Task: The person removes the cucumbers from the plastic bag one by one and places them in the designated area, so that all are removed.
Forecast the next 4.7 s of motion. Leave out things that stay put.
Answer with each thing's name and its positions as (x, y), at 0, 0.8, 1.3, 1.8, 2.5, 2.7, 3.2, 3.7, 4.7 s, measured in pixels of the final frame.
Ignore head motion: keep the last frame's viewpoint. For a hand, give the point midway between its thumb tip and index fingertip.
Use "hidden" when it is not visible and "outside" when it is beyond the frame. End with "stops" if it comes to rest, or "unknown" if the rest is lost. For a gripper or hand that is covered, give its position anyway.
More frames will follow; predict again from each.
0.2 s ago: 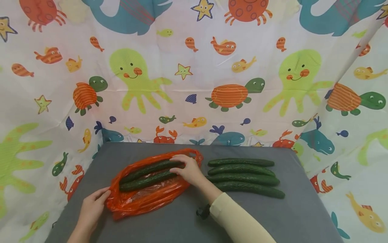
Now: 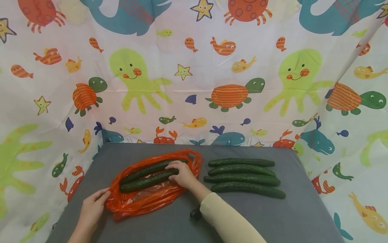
dark green cucumber: (150, 181) (151, 175) (175, 172) (212, 182) (240, 192) (243, 195) (243, 198) (243, 197) (249, 196)
right hand: (169, 172) (170, 166) (197, 167) (231, 180) (258, 191) (262, 194) (261, 198) (260, 196) (190, 168)

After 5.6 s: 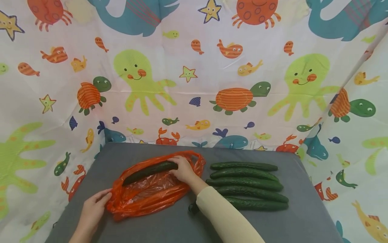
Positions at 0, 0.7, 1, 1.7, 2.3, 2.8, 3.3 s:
dark green cucumber: (153, 169) (151, 171) (151, 172) (160, 170) (188, 176) (215, 189) (242, 209)
right hand: (171, 164) (170, 164) (170, 164) (185, 164) (211, 172) (238, 187) (262, 207)

